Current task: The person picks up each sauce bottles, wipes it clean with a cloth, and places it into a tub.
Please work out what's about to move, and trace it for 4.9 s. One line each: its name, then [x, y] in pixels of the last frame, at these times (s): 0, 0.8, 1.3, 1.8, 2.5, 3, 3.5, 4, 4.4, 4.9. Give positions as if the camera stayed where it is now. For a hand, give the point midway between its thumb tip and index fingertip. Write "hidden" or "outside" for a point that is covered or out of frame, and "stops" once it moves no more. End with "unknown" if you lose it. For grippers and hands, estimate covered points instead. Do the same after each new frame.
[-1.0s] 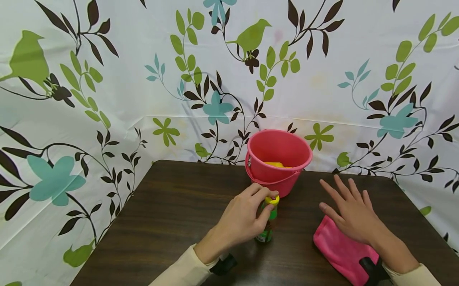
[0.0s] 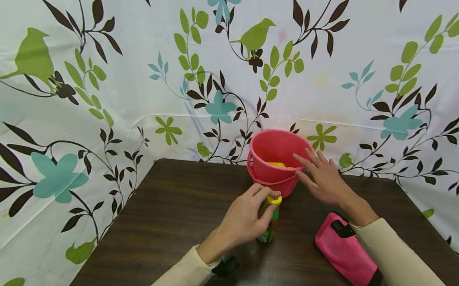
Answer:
green-labeled sauce bottle with yellow cap: [270, 222] [270, 221] [271, 221] [270, 219] [271, 174] [272, 159] [277, 150] [280, 135] [278, 131] [271, 142]
left hand: [270, 205] [271, 204] [272, 202] [271, 199] [271, 147] [274, 127] [277, 115] [279, 100] [277, 100] [270, 115]

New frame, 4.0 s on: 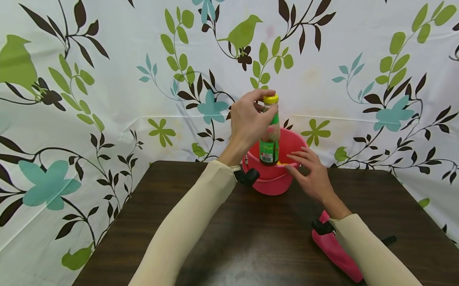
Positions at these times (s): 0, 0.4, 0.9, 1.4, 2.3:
green-labeled sauce bottle with yellow cap: [270, 133] [268, 129] [263, 140] [259, 148] hidden
left hand: [267, 98] [266, 98] [260, 113] [255, 131] unknown

